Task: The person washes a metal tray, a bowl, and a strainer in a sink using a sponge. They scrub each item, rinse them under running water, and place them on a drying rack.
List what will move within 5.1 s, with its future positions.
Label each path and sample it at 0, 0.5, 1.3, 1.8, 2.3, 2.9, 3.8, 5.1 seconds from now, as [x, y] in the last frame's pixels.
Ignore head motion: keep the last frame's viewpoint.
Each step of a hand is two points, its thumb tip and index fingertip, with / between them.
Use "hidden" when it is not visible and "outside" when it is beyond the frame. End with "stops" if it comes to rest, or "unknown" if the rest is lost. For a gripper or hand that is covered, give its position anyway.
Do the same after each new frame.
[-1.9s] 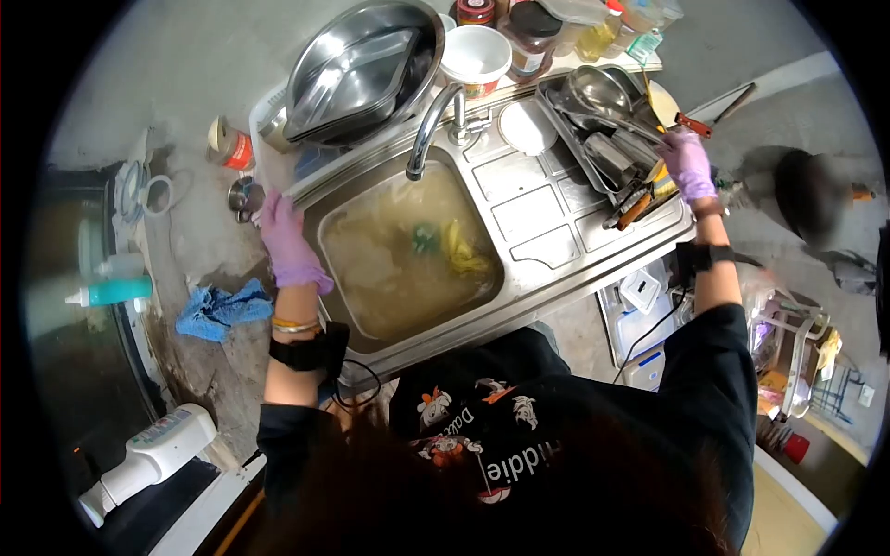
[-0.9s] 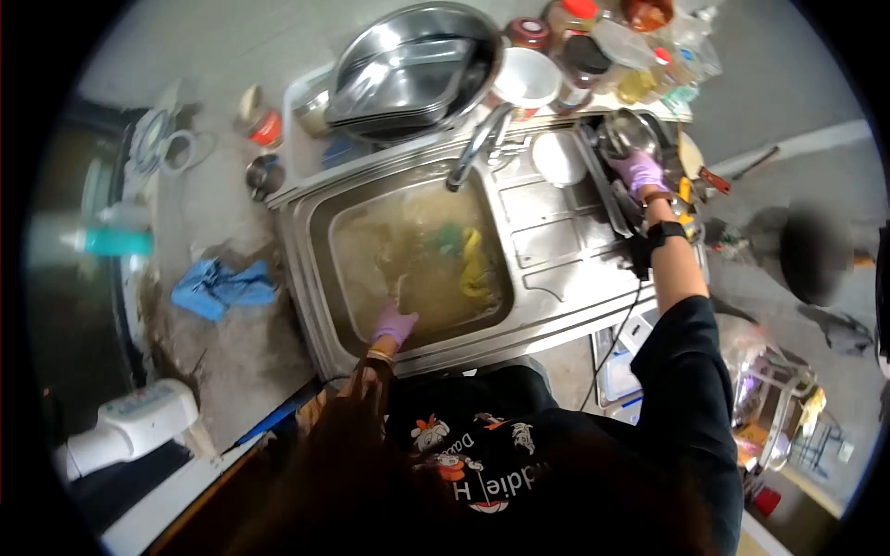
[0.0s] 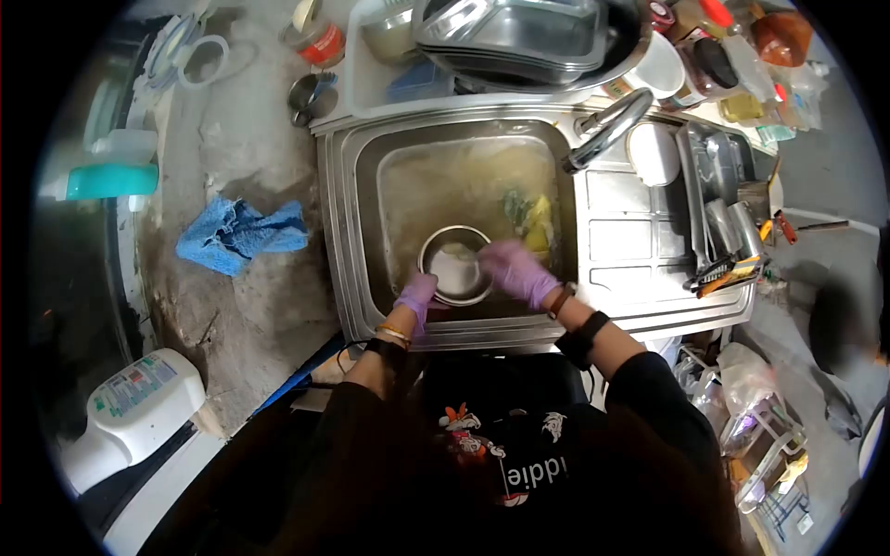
small steel bowl: [456, 264] [478, 242] [489, 238] [493, 254] [477, 241] [487, 255] [480, 264] [490, 229]
yellow dishcloth: [537, 227] [506, 251] [496, 241] [462, 220] [499, 235] [497, 214] [478, 229] [507, 232]
left hand: [440, 274]/[436, 262] [457, 251]/[433, 226] [466, 239]/[455, 205] [475, 240]/[470, 228] [459, 246]/[441, 214] [463, 246]/[455, 222] [454, 253]/[452, 233] [468, 237]/[455, 222]
right hand: [497, 266]/[489, 259] [513, 235]/[508, 232] [499, 243]/[499, 238] [478, 222]/[464, 206] [501, 244]/[506, 246] [506, 242]/[510, 243] [507, 236]/[508, 237] [510, 247]/[515, 246]

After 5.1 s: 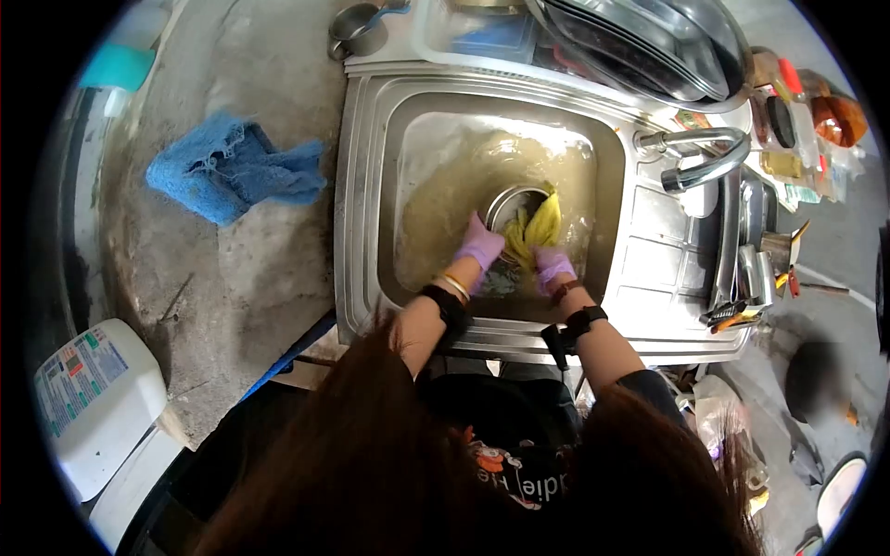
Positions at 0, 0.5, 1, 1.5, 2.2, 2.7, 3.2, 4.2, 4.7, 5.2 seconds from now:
small steel bowl: [519, 222] [501, 234] [484, 228] [482, 244] [485, 243] [488, 244] [502, 232] [508, 214] [489, 190] outside
yellow dishcloth: [534, 229] [520, 219] [528, 256] [528, 256] [528, 256] [528, 256] [523, 215] [528, 217] [536, 229] [515, 238]
left hand: [494, 226]/[480, 207] [475, 220]/[470, 201] [463, 236]/[439, 207] [460, 249]/[437, 221] [462, 251]/[443, 221] [467, 251]/[444, 225] [490, 249]/[467, 232] [483, 219]/[467, 196] [454, 198]/[440, 153] outside
right hand: [531, 244]/[535, 245] [534, 246]/[539, 241] [610, 249]/[600, 237] [748, 468]/[736, 464] unknown

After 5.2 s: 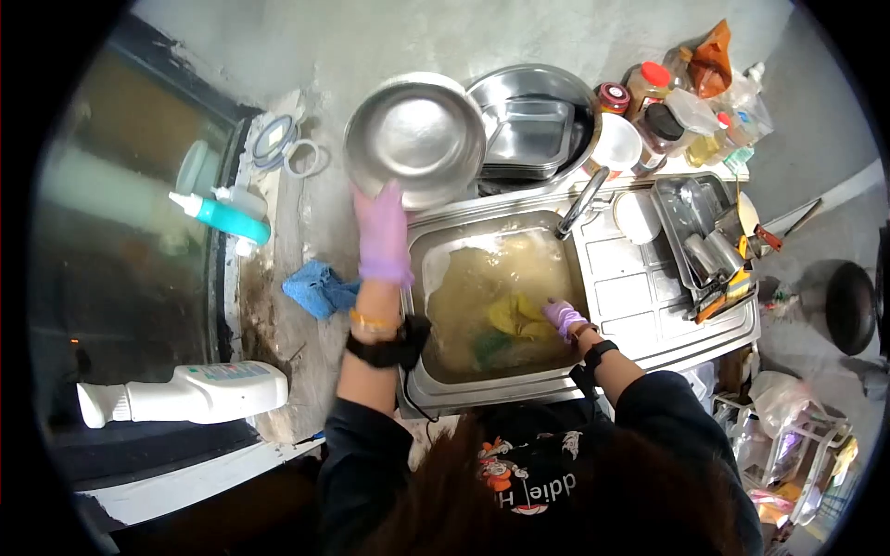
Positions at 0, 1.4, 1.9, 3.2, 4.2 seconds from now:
small steel bowl: [416, 142] [529, 109] [529, 109] [525, 113] [440, 240]
green scouring sponge: [491, 345] [491, 345] [491, 345] [491, 345] [502, 324]
steel cup: [701, 256] [702, 256] [701, 256] [542, 276] [533, 235]
left hand: [398, 180]/[387, 167] [455, 186]/[451, 168] [487, 257]/[491, 244] [510, 127]/[508, 95] [457, 265]/[442, 245]
right hand: [542, 311]/[545, 303] [690, 259]/[688, 214] [693, 278]/[705, 227] [523, 306]/[516, 289] [508, 333]/[504, 327]

